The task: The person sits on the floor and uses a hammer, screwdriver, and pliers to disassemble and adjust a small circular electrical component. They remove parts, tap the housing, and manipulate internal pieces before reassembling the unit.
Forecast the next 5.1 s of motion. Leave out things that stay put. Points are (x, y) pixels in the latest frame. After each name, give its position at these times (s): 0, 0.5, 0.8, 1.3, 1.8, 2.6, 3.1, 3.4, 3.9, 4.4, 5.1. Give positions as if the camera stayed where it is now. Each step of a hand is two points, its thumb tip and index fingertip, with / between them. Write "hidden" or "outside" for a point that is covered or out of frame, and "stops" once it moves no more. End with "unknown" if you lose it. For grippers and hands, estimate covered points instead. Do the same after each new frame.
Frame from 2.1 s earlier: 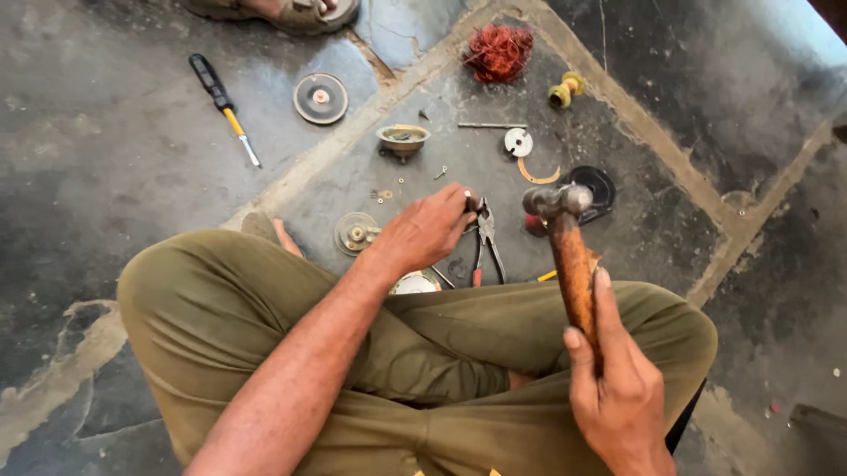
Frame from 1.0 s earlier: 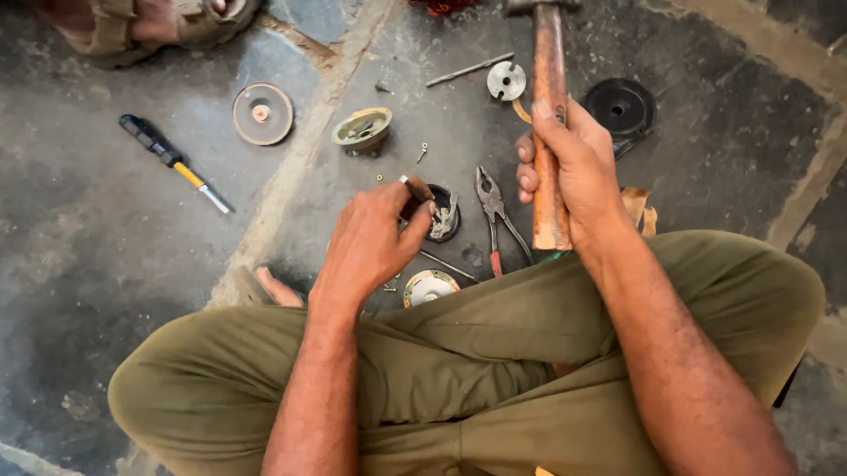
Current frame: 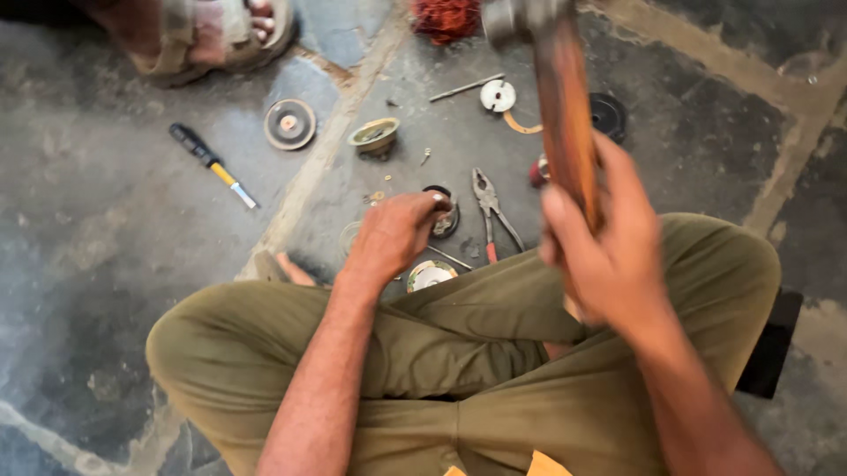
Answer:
wooden-handled ball-peen hammer: (565, 119) (537, 271) (489, 262) (534, 262) (542, 263) (522, 272) (503, 279) (488, 285) (495, 278) (463, 289) (456, 148)
small metal punch: (438, 201) (449, 210) (452, 208) (457, 205) (428, 192) (441, 209) (448, 226) hidden hidden hidden hidden
left hand: (436, 215)/(444, 206) (440, 218)/(445, 207) (445, 218)/(446, 208) (445, 223)/(452, 210) (434, 218)/(428, 205) (441, 227)/(439, 219) (435, 233)/(440, 228) (433, 234)/(444, 228) (428, 234)/(443, 224) (427, 244)/(435, 232) (413, 211)/(411, 200)
right hand: (553, 199)/(570, 139) (539, 335)/(568, 260) (517, 320)/(530, 252) (535, 324)/(566, 248) (553, 329)/(579, 257) (538, 335)/(563, 262) (525, 342)/(546, 273) (510, 336)/(525, 266) (515, 329)/(534, 260) (498, 333)/(502, 268) (483, 184)/(485, 131)

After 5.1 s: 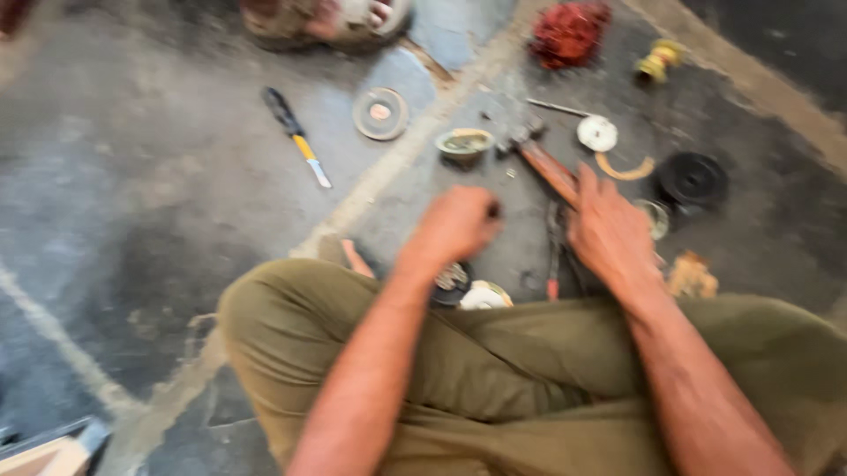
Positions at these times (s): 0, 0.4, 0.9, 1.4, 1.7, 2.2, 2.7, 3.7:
round black housing with metal contacts: (449, 283) (449, 283) (443, 275) (426, 225) (397, 145) (427, 121) (397, 146) (407, 164)
green and yellow screwdriver: (647, 282) (647, 282) (647, 282) (647, 282) (647, 282) (647, 282) (620, 280) (579, 276)
silver diaphragm disc with orange rim: (486, 299) (486, 299) (486, 299) (478, 261) (498, 255) stops
left hand: (496, 225)/(495, 214) (495, 216)/(483, 206) (432, 269)/(405, 220) (406, 210)/(398, 181) (380, 144)/(393, 133) (394, 118)/(418, 96) (368, 111)/(426, 91) (390, 121)/(426, 105)
right hand: (569, 214)/(586, 164) (529, 239)/(527, 220) (504, 285)/(517, 266) (497, 260)/(496, 244) (447, 313)/(425, 305) (572, 281)/(573, 273) (619, 265)/(622, 262) (578, 259)/(609, 237)

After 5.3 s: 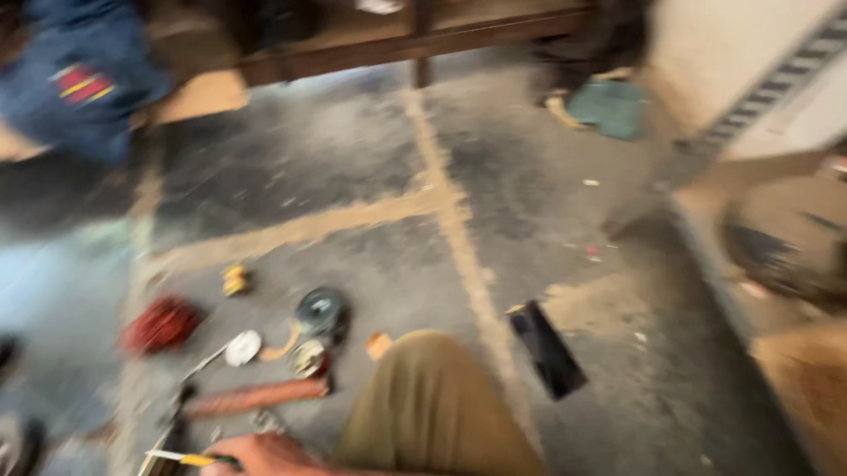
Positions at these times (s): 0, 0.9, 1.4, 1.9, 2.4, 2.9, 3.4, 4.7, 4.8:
green and yellow screwdriver: (196, 460) outside outside outside outside outside outside outside outside
left hand: outside/(148, 451) outside outside outside outside outside outside outside outside
right hand: (205, 467)/(209, 455) outside outside outside outside outside outside outside/(228, 444) outside/(216, 453)

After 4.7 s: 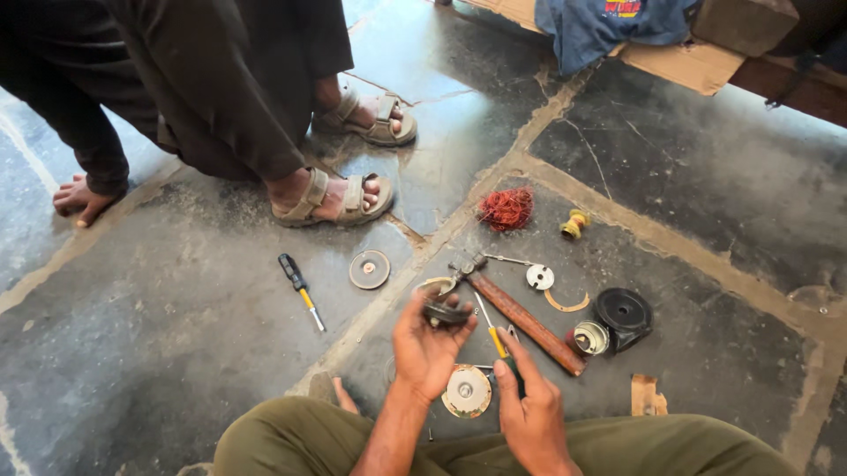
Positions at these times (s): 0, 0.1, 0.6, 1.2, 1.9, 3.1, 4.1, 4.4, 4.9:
round black housing with metal contacts: (446, 312) (446, 315) (420, 323) (427, 341) (428, 335) (426, 324) (429, 337) stops
green and yellow screwdriver: (498, 342) (496, 342) (451, 366) (445, 368) (451, 375) (461, 356) (453, 373) (444, 376) (453, 380)
left hand: (413, 297)/(435, 291) (414, 298)/(443, 292) (387, 301)/(426, 293) (402, 314)/(424, 311) (403, 309)/(428, 306) (398, 308)/(430, 295) (407, 316)/(430, 307) (398, 320)/(420, 309) (400, 317)/(424, 307)
right hand: (501, 364)/(503, 329) (497, 362)/(499, 329) (464, 400)/(458, 364) (456, 405)/(447, 368) (465, 408)/(457, 377) (472, 390)/(469, 356) (466, 409)/(457, 375) (457, 414)/(450, 376) (461, 402)/(458, 372)

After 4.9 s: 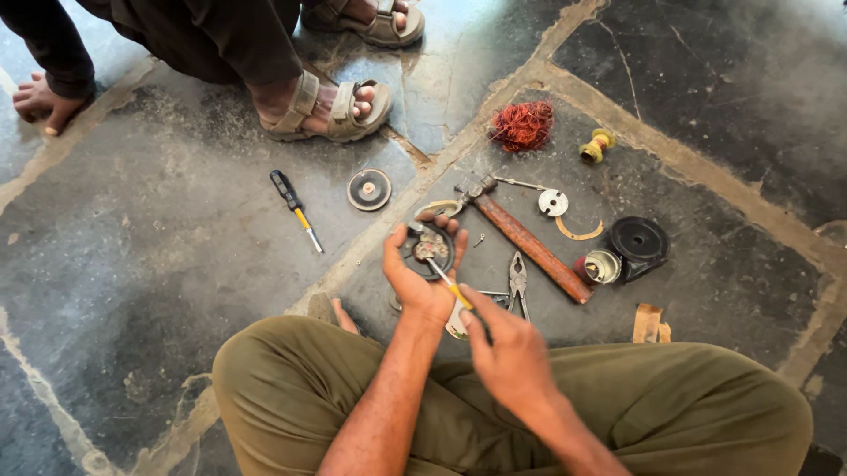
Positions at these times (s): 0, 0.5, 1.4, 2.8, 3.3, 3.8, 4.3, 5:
round black housing with metal contacts: (427, 251) (440, 250) (455, 256) (439, 237) (441, 242) (430, 252) (440, 252) (486, 286)
green and yellow screwdriver: (459, 294) (463, 288) (478, 276) (473, 279) (469, 280) (457, 292) (459, 285) (514, 293)
left hand: (402, 227)/(429, 217) (414, 225)/(442, 216) (440, 229)/(476, 225) (405, 217)/(440, 194) (406, 213)/(445, 205) (402, 226)/(429, 216) (417, 225)/(444, 219) (489, 263)/(514, 272)
right hand: (467, 315)/(465, 286) (472, 325)/(467, 288) (490, 302)/(482, 268) (485, 313)/(479, 280) (483, 316)/(476, 278) (469, 330)/(465, 291) (469, 317)/(463, 280) (534, 302)/(511, 289)

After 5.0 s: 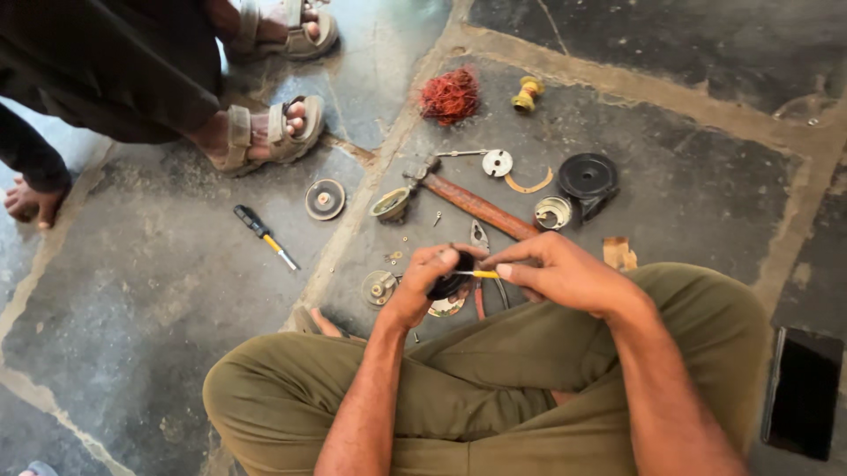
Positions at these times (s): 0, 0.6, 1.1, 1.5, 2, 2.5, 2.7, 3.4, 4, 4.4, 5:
round black housing with metal contacts: (453, 274) (406, 239) (410, 236) (404, 237) (392, 244) (381, 252) (379, 253) (393, 251) (402, 234) (421, 247) (429, 253)
green and yellow screwdriver: (486, 274) (427, 270) (428, 267) (421, 283) (425, 281) (407, 291) (408, 296) (427, 291) (429, 292) (475, 251) (467, 265)
left hand: (447, 252)/(479, 253) (357, 228)/(407, 204) (367, 226)/(410, 202) (365, 229)/(396, 205) (356, 228)/(389, 195) (357, 241)/(369, 221) (354, 241)/(365, 223) (359, 239)/(390, 212) (356, 219)/(408, 196) (357, 220)/(431, 212) (396, 217)/(441, 222)
right hand: (505, 277)/(484, 270) (450, 305)/(431, 269) (449, 300)/(436, 263) (425, 299)/(423, 261) (435, 297)/(426, 262) (420, 313)/(409, 281) (418, 315)/(408, 281) (435, 313)/(427, 280) (438, 306)/(435, 279) (483, 266)/(481, 242) (477, 279)/(475, 261)

